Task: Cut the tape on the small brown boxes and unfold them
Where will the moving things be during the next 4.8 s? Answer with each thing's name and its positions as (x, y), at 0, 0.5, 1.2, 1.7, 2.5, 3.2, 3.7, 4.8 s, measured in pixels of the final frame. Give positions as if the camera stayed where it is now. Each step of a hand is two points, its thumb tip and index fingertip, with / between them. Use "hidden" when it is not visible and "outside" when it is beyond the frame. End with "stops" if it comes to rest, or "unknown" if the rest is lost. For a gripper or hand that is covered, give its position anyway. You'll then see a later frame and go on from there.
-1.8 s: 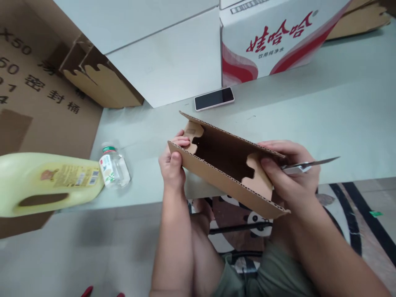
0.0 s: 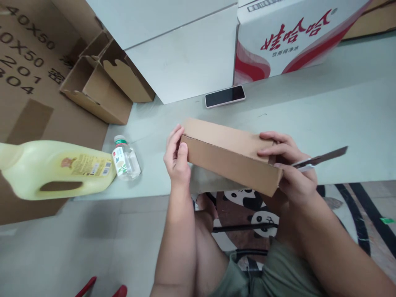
small brown cardboard box: (230, 155) (229, 155) (230, 152) (231, 155) (214, 141) (259, 139) (236, 173) (259, 172)
white utility knife: (308, 163) (307, 165) (306, 162) (307, 163) (277, 169) (359, 174) (321, 191) (348, 144)
left hand: (183, 144)/(184, 130) (186, 142)/(191, 134) (186, 143)/(190, 133) (189, 148)/(189, 136) (164, 146)/(169, 139) (233, 160)/(233, 166) (201, 152)/(195, 136) (218, 150)/(218, 139)
right hand: (270, 162)/(258, 157) (275, 164)/(258, 153) (276, 160)/(260, 149) (279, 154)/(267, 146) (264, 159)/(245, 148) (305, 167)/(294, 154) (281, 193)/(262, 192) (348, 151)/(358, 152)

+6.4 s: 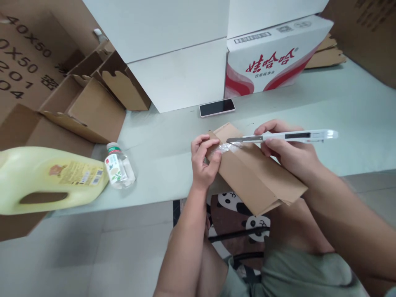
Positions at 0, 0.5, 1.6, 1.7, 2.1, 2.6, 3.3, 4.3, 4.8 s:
small brown cardboard box: (255, 169) (252, 170) (233, 156) (231, 155) (233, 154) (233, 158) (235, 139) (241, 186) (243, 169)
white utility knife: (285, 137) (286, 143) (321, 166) (297, 166) (293, 143) stops
left hand: (220, 152)/(218, 143) (220, 151)/(219, 143) (202, 147)/(201, 137) (195, 146)/(195, 136) (196, 149)/(192, 139) (188, 158)/(194, 166) (206, 166)/(199, 147) unknown
right hand: (259, 140)/(255, 139) (260, 139)/(258, 145) (305, 158)/(302, 152) (288, 167)/(289, 154) (277, 170)/(271, 160) unknown

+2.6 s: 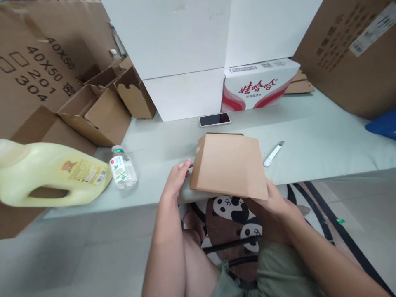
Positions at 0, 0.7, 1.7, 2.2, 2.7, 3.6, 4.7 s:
small brown cardboard box: (229, 165) (230, 148) (235, 192) (237, 176) (239, 160) (256, 185) (302, 85)
left hand: (191, 159)/(195, 168) (208, 164)/(201, 150) unknown

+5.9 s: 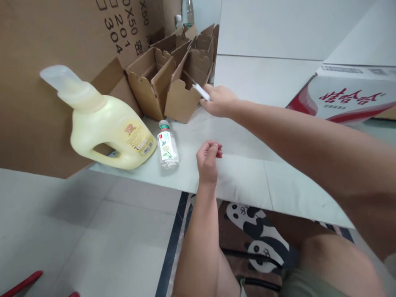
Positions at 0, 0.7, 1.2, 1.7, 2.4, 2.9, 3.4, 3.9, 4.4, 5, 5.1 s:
white utility knife: (200, 91) (172, 85) (335, 126) outside hidden outside hidden hidden hidden hidden hidden
small brown cardboard box: (186, 89) (180, 86) (236, 133) (316, 163) (384, 207) (322, 182) (362, 157) (390, 187) (382, 190) outside (393, 197)
left hand: (216, 143)/(219, 149) (206, 140)/(214, 149) (182, 153)/(185, 151) (278, 152)/(273, 151) (331, 191)/(293, 163) (294, 164)/(285, 157) (297, 158)/(290, 164) (304, 186)/(304, 206) (303, 196)/(303, 197) (322, 212)/(316, 213) (321, 214)/(302, 211)
right hand: (201, 102)/(203, 97) (175, 96)/(182, 84) (281, 127)/(269, 124) (346, 171)/(331, 169) outside (381, 189)/(367, 177) outside outside outside outside outside

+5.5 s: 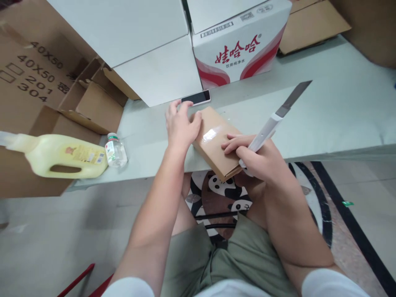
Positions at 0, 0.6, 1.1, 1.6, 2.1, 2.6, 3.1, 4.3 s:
white utility knife: (271, 126) (245, 104) (242, 135) (242, 141) (251, 142) (252, 124) (235, 128) (240, 124)
small brown cardboard box: (218, 144) (223, 144) (222, 145) (221, 145) (220, 145) (209, 154) (201, 152) (186, 139)
left hand: (198, 114)/(194, 107) (200, 116)/(201, 117) (201, 117)/(202, 116) (200, 119)/(196, 112) (200, 117)/(195, 114) (181, 127)/(179, 132) (169, 143)/(164, 137) (161, 166)/(156, 154)
right hand: (235, 151)/(225, 157) (259, 124)/(260, 120) (242, 136)/(233, 133) (246, 133)/(235, 143) (254, 138)/(242, 143) (239, 126)/(241, 122) (227, 136)/(226, 129) (211, 162)/(209, 133)

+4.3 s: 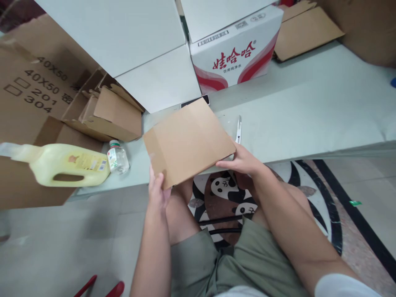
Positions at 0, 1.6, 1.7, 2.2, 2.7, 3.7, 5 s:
small brown cardboard box: (189, 143) (174, 141) (187, 146) (212, 150) (201, 132) (334, 25) (192, 82)
small brown cardboard box: (116, 116) (116, 116) (116, 116) (116, 116) (116, 116) (116, 116) (109, 121)
left hand: (164, 170)/(159, 159) (159, 170)/(150, 159) (165, 170)/(151, 158) (173, 182)/(175, 170) (177, 150)/(174, 147) (160, 147)/(164, 149) (124, 160)/(135, 160)
right hand: (215, 164)/(211, 136) (239, 125)/(229, 129) (232, 128)/(224, 130) (232, 141)/(232, 134) (237, 134)/(237, 135) (334, 71)/(340, 68) (101, 125)/(99, 123)

